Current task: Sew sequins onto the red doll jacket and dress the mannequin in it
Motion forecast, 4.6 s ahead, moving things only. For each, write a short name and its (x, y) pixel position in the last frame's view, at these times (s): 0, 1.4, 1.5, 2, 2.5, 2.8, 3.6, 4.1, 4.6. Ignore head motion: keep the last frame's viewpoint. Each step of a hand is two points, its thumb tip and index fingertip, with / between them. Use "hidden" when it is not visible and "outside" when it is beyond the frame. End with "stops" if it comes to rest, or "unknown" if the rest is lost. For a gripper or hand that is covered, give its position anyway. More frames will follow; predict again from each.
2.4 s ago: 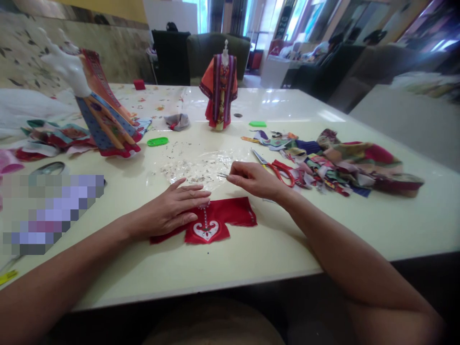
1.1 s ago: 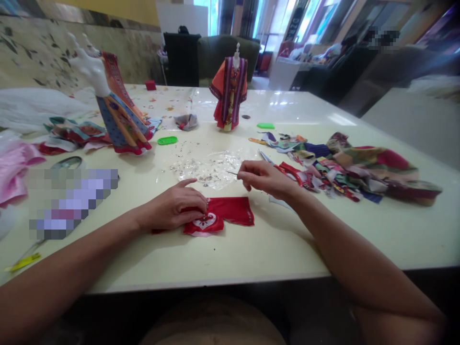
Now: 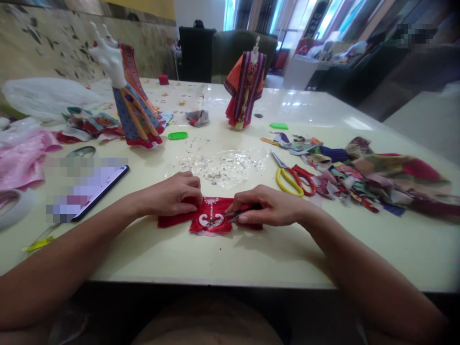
small metal thread snips: (236, 214) (238, 206) (240, 205) (243, 198) (246, 181) (253, 175) (257, 190) (254, 193) (254, 194)
left hand: (198, 206)/(199, 208) (214, 258)/(213, 265) (212, 272)/(213, 271) (213, 268)/(212, 274) (202, 215)/(197, 220) (241, 207)/(234, 210) (247, 186)/(234, 193) (244, 189)/(233, 196) (244, 189)/(233, 197)
right hand: (239, 221)/(238, 219) (246, 212)/(246, 213) (246, 209)/(247, 212) (249, 205)/(250, 205) (250, 183)/(253, 190) (254, 177)/(259, 183) (259, 198)/(263, 198) (258, 199)/(262, 201) (258, 198)/(265, 204)

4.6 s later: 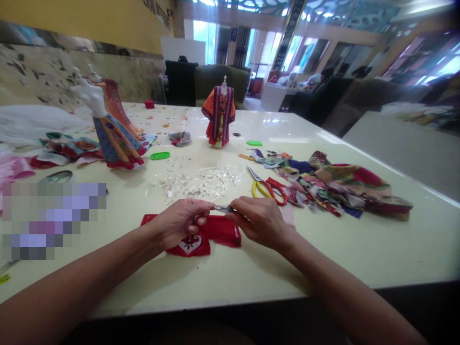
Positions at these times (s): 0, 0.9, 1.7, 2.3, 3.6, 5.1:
small metal thread snips: (226, 209) (228, 208) (238, 206) (244, 220) (248, 231) hidden
left hand: (216, 205)/(206, 214) (216, 205)/(216, 212) (214, 207)/(217, 210) (226, 230)/(231, 231) (223, 226)/(238, 223) unknown
right hand: (229, 213)/(237, 218) (230, 214)/(239, 218) (239, 210)/(248, 213) (247, 224)/(256, 226) (253, 234)/(262, 236) unknown

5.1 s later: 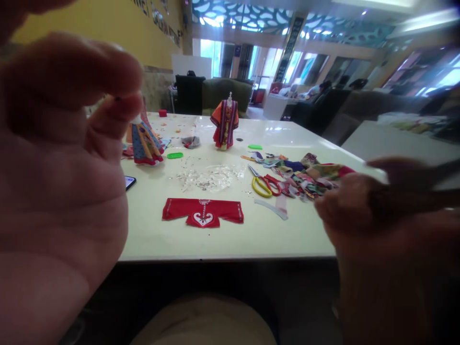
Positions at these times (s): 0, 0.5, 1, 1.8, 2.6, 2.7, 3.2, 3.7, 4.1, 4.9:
small metal thread snips: hidden hidden (367, 65) (292, 78) (235, 86) (241, 85) (240, 88) (244, 87) (244, 87) (236, 90)

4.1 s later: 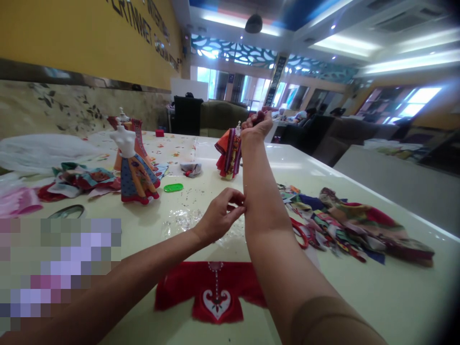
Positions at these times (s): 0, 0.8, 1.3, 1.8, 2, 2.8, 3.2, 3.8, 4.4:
small metal thread snips: (259, 118) (250, 120) (248, 121) (249, 123) (250, 124) (261, 133) (288, 113) (275, 175) (268, 209)
left hand: (245, 207)/(245, 201) (239, 193)/(243, 193) (238, 199)/(243, 198) (237, 210)/(237, 207) (242, 212)/(238, 207) (216, 202)/(211, 213) (250, 248)/(260, 241) (209, 219)/(212, 219) (181, 236)/(183, 238)
right hand: (270, 112)/(260, 115) (262, 114)/(250, 117) (258, 115)/(249, 118) (258, 118)/(249, 122) (258, 119)/(250, 123) (277, 120)/(261, 129) (315, 97)/(291, 106) (270, 166)/(261, 182) (269, 212)/(267, 210)

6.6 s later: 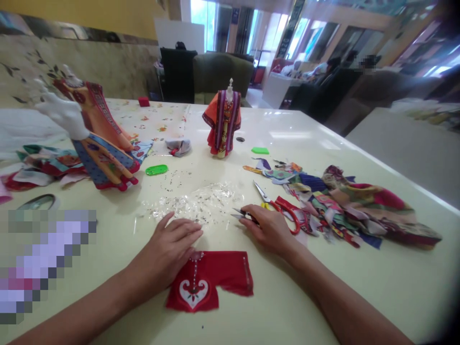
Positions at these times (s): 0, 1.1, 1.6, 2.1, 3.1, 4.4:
small metal thread snips: (242, 215) (234, 224) (237, 219) (243, 212) (232, 205) (230, 206)
left hand: (191, 245)/(205, 235) (204, 244)/(212, 250) stops
right hand: (242, 219)/(242, 214) (235, 227)/(237, 227) (237, 221)/(240, 222) (244, 214)/(249, 217) (234, 208)/(239, 211) (232, 208)/(236, 210)

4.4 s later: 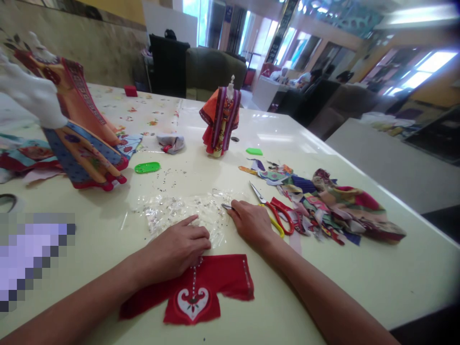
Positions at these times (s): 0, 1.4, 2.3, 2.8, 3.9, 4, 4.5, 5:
small metal thread snips: (228, 207) (249, 238) (255, 270) (258, 271) (253, 272) (254, 273) (254, 272) (261, 271)
left hand: (202, 250)/(210, 253) (203, 248)/(211, 249) (203, 249)/(212, 248) (208, 254)/(213, 251) (204, 243)/(220, 243) (204, 242)/(220, 243) (230, 297)/(244, 283) (230, 295)/(241, 286)
right hand: (230, 209)/(234, 212) (254, 245)/(258, 249) (260, 275)/(267, 280) (263, 278)/(269, 283) (259, 279)/(265, 286) (259, 279)/(265, 286) (260, 278)/(265, 284) (267, 278)/(273, 285)

